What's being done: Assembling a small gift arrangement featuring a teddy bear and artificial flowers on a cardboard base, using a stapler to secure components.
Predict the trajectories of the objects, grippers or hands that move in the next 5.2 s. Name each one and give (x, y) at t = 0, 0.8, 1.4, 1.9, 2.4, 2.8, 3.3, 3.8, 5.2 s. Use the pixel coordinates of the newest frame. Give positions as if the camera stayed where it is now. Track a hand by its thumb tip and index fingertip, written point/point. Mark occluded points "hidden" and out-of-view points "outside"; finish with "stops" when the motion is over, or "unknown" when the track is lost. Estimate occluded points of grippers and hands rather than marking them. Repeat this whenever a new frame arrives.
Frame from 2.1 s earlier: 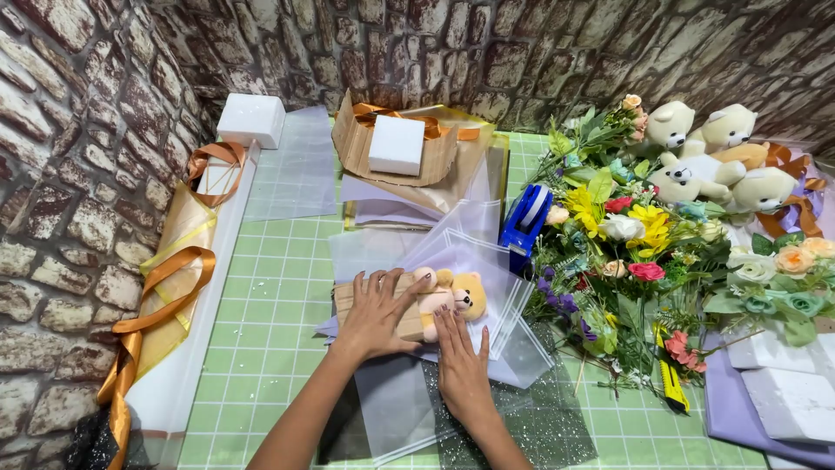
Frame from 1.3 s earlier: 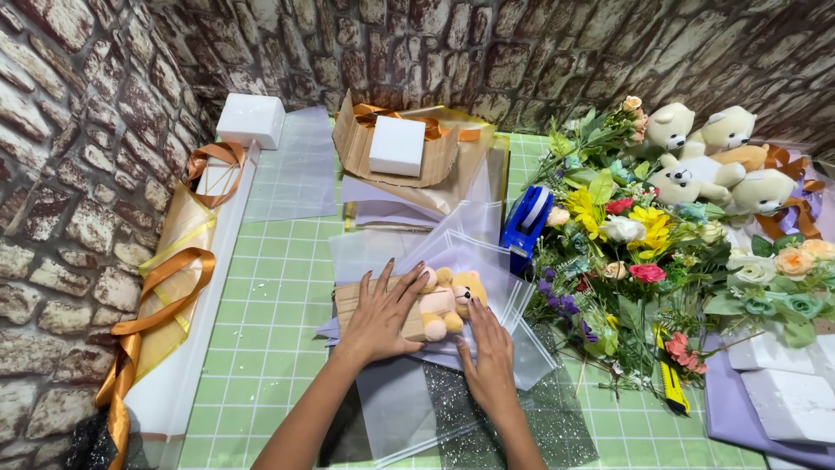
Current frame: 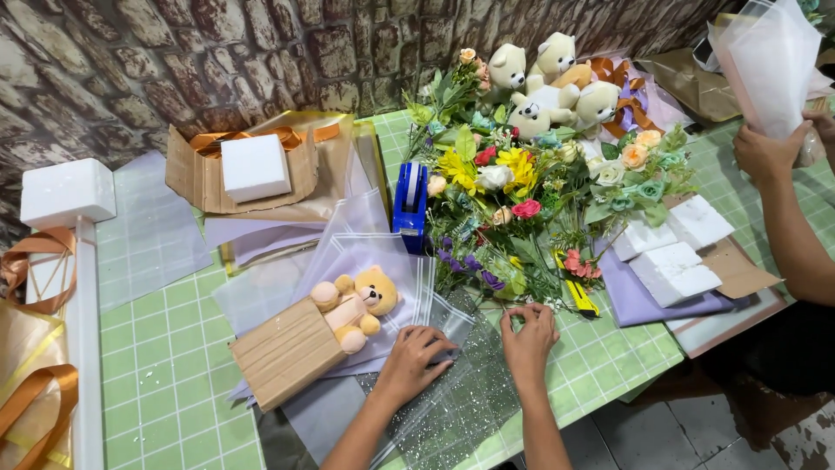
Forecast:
purple artificial flower bunch: (480, 273) (480, 273) (480, 273) (492, 269) (491, 236) (466, 253) (444, 252) (429, 246) hidden
thin wooden stick: (514, 311) (469, 287) (448, 307) stops
left hand: (453, 362)/(455, 346) (444, 357)/(444, 341) (433, 355)/(444, 341) (441, 359)/(444, 350) (439, 356)/(445, 348) (440, 309)/(437, 289) (426, 308)/(432, 300) (422, 305)/(429, 295) (513, 346)/(525, 341)
right hand: (506, 316)/(506, 317) (469, 299)/(470, 286) (483, 307)/(484, 303) (482, 295)/(477, 294) (476, 263)/(477, 257) (452, 276)/(455, 274) (460, 273)/(457, 272) (440, 283)/(447, 287) (464, 275)/(456, 279)

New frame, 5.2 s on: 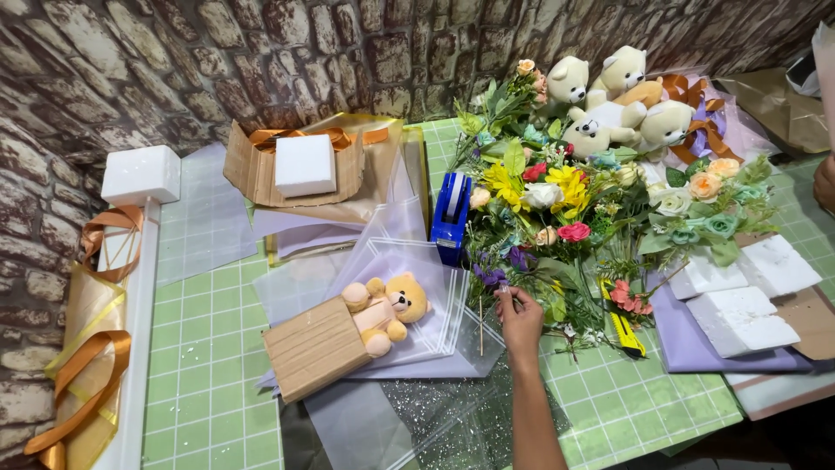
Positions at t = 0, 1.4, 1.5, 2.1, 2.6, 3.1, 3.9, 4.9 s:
purple artificial flower bunch: hidden (450, 252) (448, 252) (467, 260) (470, 264) (460, 262) (421, 257) (498, 270)
left hand: (551, 380)/(565, 376) (448, 304)/(459, 305) (449, 303)/(460, 306) (470, 309)/(476, 309) (471, 314)/(466, 301) (471, 312)/(469, 308) (451, 305)/(460, 307) (467, 309)/(475, 293)
right hand: (504, 293)/(495, 297) (496, 300)/(498, 300) (501, 293)/(498, 293) (525, 288)/(527, 290) (477, 304)/(465, 295) (481, 297)/(489, 302) (521, 284)/(517, 283) (476, 302)/(483, 299)

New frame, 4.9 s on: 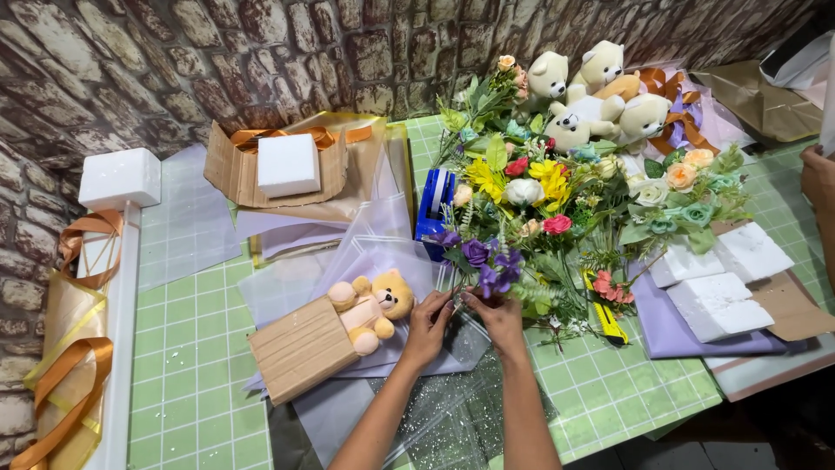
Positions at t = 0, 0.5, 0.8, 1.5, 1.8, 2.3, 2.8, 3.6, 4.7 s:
purple artificial flower bunch: (483, 261) (480, 262) (487, 261) (541, 250) (527, 249) (488, 260) (415, 242) (422, 244) (437, 244)
left hand: (452, 301)/(460, 285) (458, 305)/(461, 294) (459, 308)/(459, 295) (453, 302)/(460, 298) (451, 300)/(460, 289) (463, 312)/(459, 296) (423, 295)/(436, 304) (425, 294)/(436, 298) (439, 297)/(446, 292)
right hand: (462, 293)/(468, 290) (451, 296)/(458, 300) (459, 286)/(460, 294) (509, 275)/(499, 278) (495, 279)/(489, 277) (460, 287)/(462, 281) (486, 279)/(478, 273) (458, 289)/(457, 282) (509, 281)/(516, 258)

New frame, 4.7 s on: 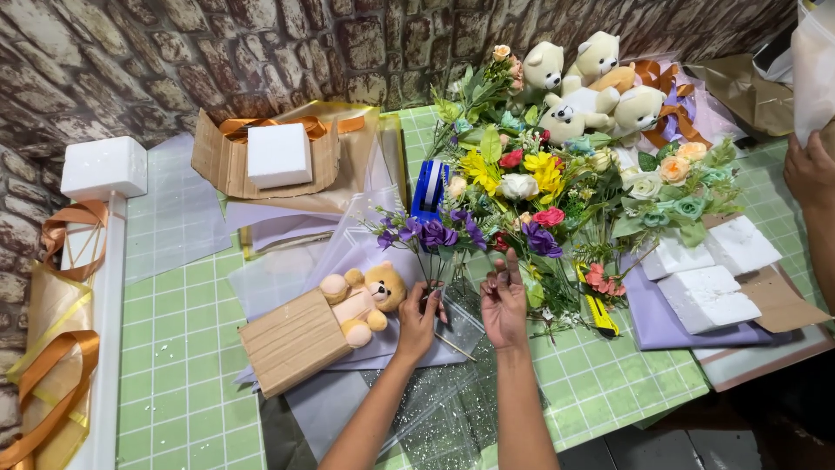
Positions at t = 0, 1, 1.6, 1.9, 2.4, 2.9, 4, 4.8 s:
purple artificial flower bunch: (431, 236) (479, 258) (443, 286) stops
left hand: (432, 290)/(440, 285) (451, 298)/(451, 303) (351, 319)/(342, 293) (331, 337)/(314, 308) (332, 340)/(316, 310) (331, 342)/(316, 312) (346, 355)/(316, 309) (351, 353)/(320, 309)
right hand: (502, 274)/(510, 251) (446, 285)/(447, 281) (442, 298)/(438, 291) (436, 320)/(428, 316) (414, 324)/(408, 326) (411, 306)/(408, 299) (391, 299)/(389, 290) (456, 294)/(481, 268)

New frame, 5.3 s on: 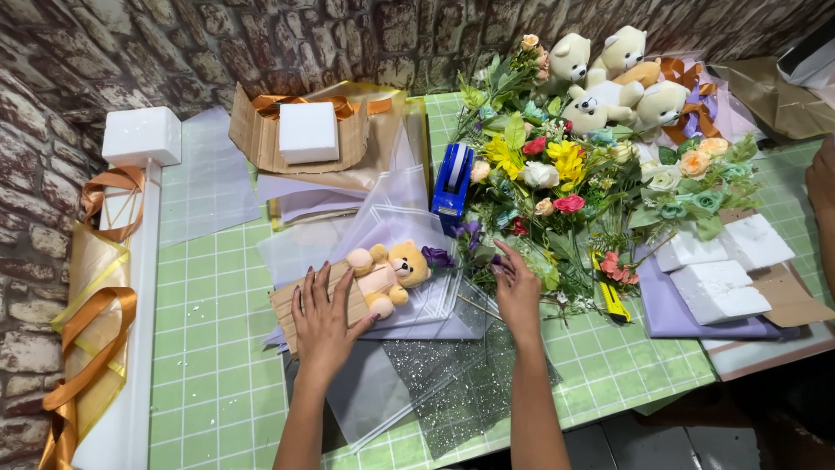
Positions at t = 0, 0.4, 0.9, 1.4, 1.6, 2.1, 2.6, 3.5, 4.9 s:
white artificial rose: (540, 175) (540, 175) (540, 175) (540, 175) (540, 175) (521, 170) (437, 195) (405, 210) (384, 194)
left hand: (378, 318)/(350, 273) (366, 294)/(345, 266) (365, 271)/(348, 256) (363, 268)/(349, 253) (364, 267)/(349, 254) (366, 266)/(349, 253) (429, 236)/(426, 219) (424, 219)/(434, 223) (421, 207)/(424, 204)
right hand: (498, 274)/(497, 244) (503, 280)/(491, 266) (529, 257)/(518, 246) (560, 202)/(576, 184) (557, 206)/(561, 199) (533, 200)/(537, 200) (474, 213)/(467, 209) (446, 229)/(439, 235) (437, 225)/(432, 222)

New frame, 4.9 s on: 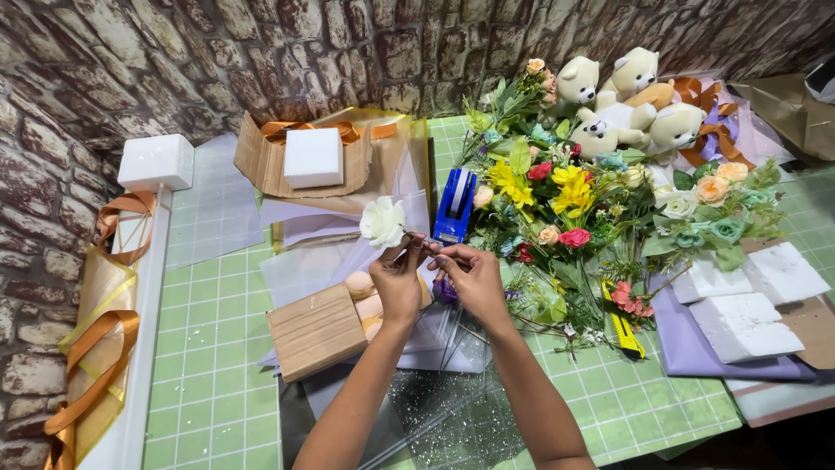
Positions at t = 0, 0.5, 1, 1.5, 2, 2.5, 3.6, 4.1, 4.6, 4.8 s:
white artificial rose: (384, 223) (388, 208) (401, 208) (383, 223) (377, 221) (394, 234) (405, 228) (414, 222) (404, 228) (395, 236)
left hand: (419, 237)/(423, 235) (416, 235)/(414, 233) (426, 245)/(428, 238) (412, 248)/(413, 246) (412, 247)/(411, 243) (425, 248)/(424, 247) (428, 243)/(423, 242) (429, 240)/(432, 246) (425, 247)/(425, 250) (423, 246)/(421, 252)
right hand: (436, 256)/(431, 253) (430, 259)/(424, 259) (430, 264)/(418, 270) (429, 262)/(422, 271) (426, 260)/(417, 270) (434, 265)/(423, 274) (435, 255)/(418, 266) (437, 256)/(418, 258) (428, 263)/(414, 268) (424, 268)/(408, 268)

